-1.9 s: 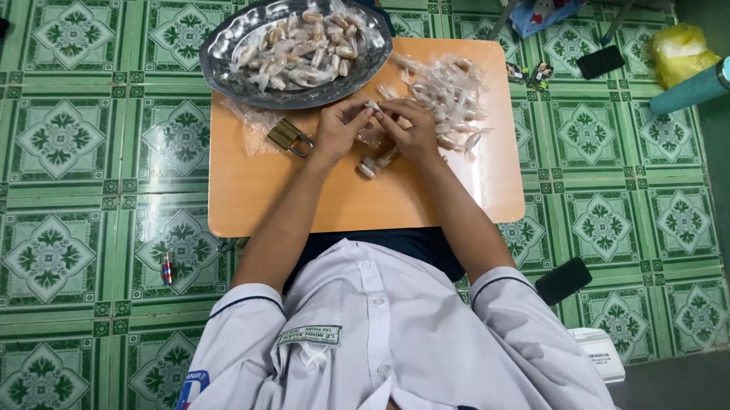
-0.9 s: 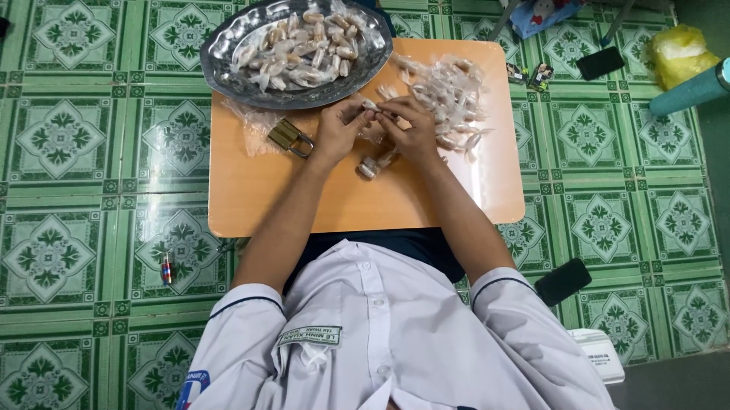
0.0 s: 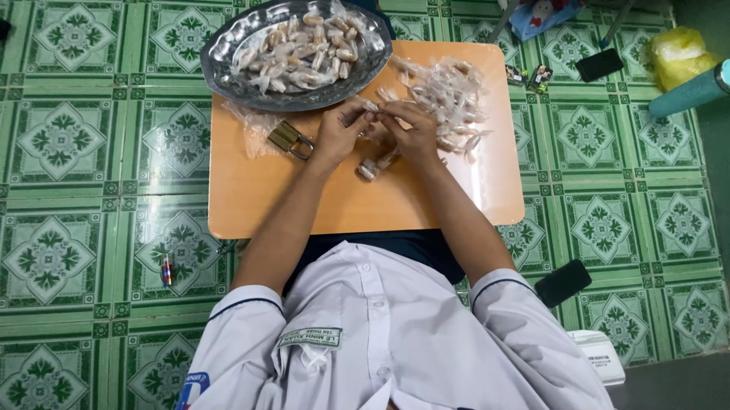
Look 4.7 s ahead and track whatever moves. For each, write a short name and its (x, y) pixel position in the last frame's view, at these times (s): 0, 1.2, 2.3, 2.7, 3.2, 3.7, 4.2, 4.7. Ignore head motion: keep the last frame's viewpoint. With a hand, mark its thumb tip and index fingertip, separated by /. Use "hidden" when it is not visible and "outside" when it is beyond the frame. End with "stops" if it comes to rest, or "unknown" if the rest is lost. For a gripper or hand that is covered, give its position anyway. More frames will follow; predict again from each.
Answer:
left hand: (373, 111)/(376, 107) (373, 111)/(373, 112) (372, 110)/(373, 109) (376, 114)/(378, 116) (372, 114)/(375, 119) (373, 113)/(374, 116) (375, 113)/(375, 115) (378, 112)/(375, 125)

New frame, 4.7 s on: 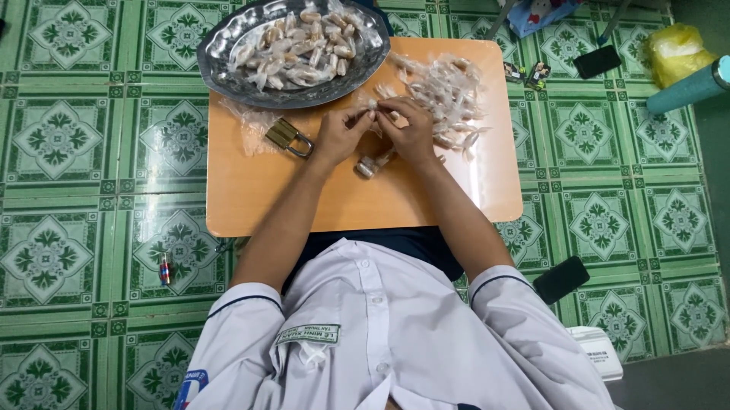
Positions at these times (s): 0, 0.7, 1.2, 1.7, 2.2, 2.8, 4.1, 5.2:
left hand: (376, 109)/(373, 122) (371, 108)/(374, 118) (370, 106)/(373, 116) (368, 108)/(371, 113) (367, 107)/(369, 111) (365, 108)/(366, 109) (367, 105)/(371, 108) (363, 109)/(351, 76)

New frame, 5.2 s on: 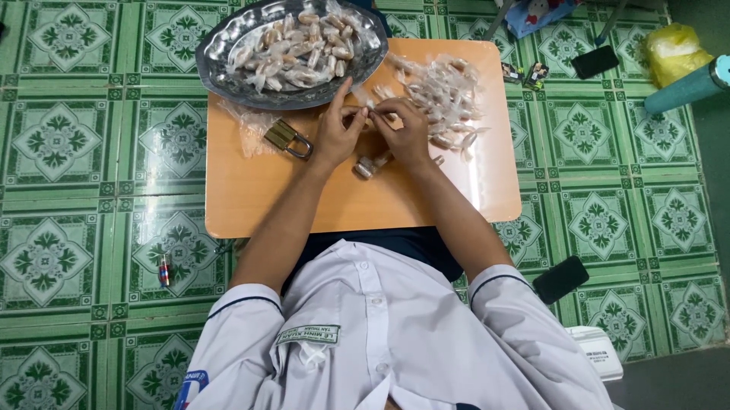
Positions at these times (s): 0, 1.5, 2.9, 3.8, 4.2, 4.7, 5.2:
clear plastic candy wrapper: (364, 99) (364, 98) (363, 106) (368, 110) (361, 110) (353, 119) (362, 116)
left hand: (361, 110)/(349, 77) (368, 112)/(345, 75) (373, 109)/(366, 107) (367, 112)/(361, 99) (366, 110)/(355, 94) (353, 102)/(346, 105) (366, 110)/(368, 99)
right hand: (372, 111)/(374, 106) (371, 114)/(374, 101) (363, 125)/(370, 99) (382, 111)/(374, 91) (365, 126)/(369, 93) (371, 117)/(384, 97) (369, 117)/(376, 104)

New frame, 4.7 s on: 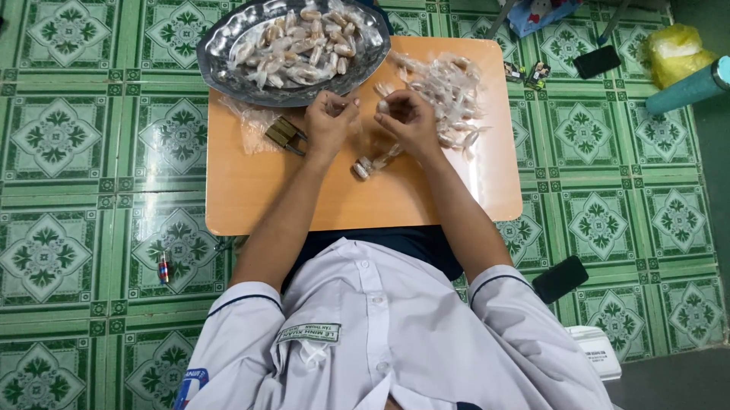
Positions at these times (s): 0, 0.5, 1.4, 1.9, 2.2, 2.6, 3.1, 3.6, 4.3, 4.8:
small pale brown candy piece: (383, 106) (372, 107) (362, 114) (372, 105) (374, 105) (374, 103) (373, 101) (369, 102) (374, 105) (375, 104)
clear plastic candy wrapper: (355, 117) (364, 114) (361, 119) (368, 111) (369, 110) (370, 110) (372, 103) (368, 100) (372, 107) (373, 105)
left hand: (355, 100)/(347, 103) (368, 108)/(370, 97) (368, 110)/(365, 104) (369, 110)/(368, 100) (371, 110)/(369, 102) (371, 111)/(368, 101) (370, 106)/(366, 99) (368, 102)/(366, 97) (368, 105)/(368, 100) (374, 106)/(372, 99)
right hand: (373, 116)/(386, 96) (371, 116)/(378, 102) (364, 125)/(369, 108) (372, 112)/(379, 98) (372, 113)/(378, 98) (373, 112)/(381, 92) (373, 110)/(377, 101) stops

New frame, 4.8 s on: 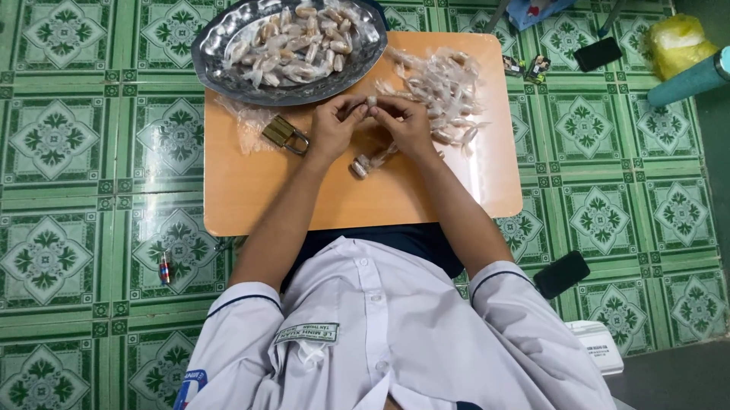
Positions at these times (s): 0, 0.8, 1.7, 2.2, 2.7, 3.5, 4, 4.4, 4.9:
small pale brown candy piece: (372, 101) (375, 100) (368, 104) (367, 103) (371, 101) (364, 100) (365, 99) (357, 98) (358, 98)
clear plastic candy wrapper: (370, 102) (377, 93) (362, 93) (364, 96) (368, 92) (356, 89) (361, 90) (347, 87) (347, 87)
left hand: (371, 104)/(369, 97) (373, 106)/(375, 103) (367, 102)/(375, 101) (365, 102)/(367, 97) (366, 103)/(356, 82) (364, 105)/(343, 72) (360, 105)/(341, 70) (352, 100)/(328, 73) (353, 96)/(328, 69)
right hand: (370, 106)/(373, 95) (372, 103)/(379, 97) (369, 109)/(372, 98) (368, 111)/(371, 98) (369, 106)/(376, 94) (374, 109)/(368, 98) (367, 109)/(367, 100) (356, 124)/(361, 96) (369, 107)/(367, 101)

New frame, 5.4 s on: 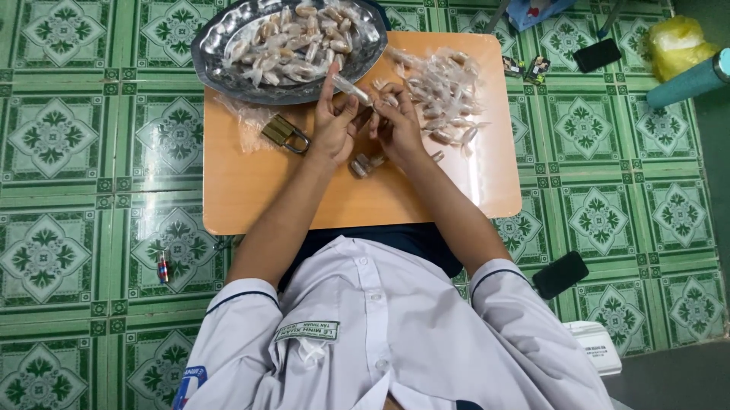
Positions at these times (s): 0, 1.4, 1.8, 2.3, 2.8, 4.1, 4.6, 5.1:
small pale brown candy piece: (364, 99) (364, 101) (362, 99) (356, 105) (351, 106) (376, 116) (367, 111) (374, 115)
clear plastic candy wrapper: (351, 90) (351, 89) (350, 89) (349, 92) (350, 94) (376, 116) (367, 111) (375, 113)
left hand: (356, 97)/(334, 65) (359, 99)/(329, 67) (358, 99)/(328, 64) (353, 105)/(337, 72) (340, 93)/(345, 72) (388, 131)/(381, 110) (366, 110)/(366, 113) (379, 122)/(377, 115)
right hand: (375, 103)/(383, 95) (376, 106)/(380, 107) (375, 100)/(375, 111) (367, 109)/(369, 119) (355, 129)/(356, 121) (385, 110)/(392, 93) (374, 114)/(373, 101) (381, 105)/(381, 116)

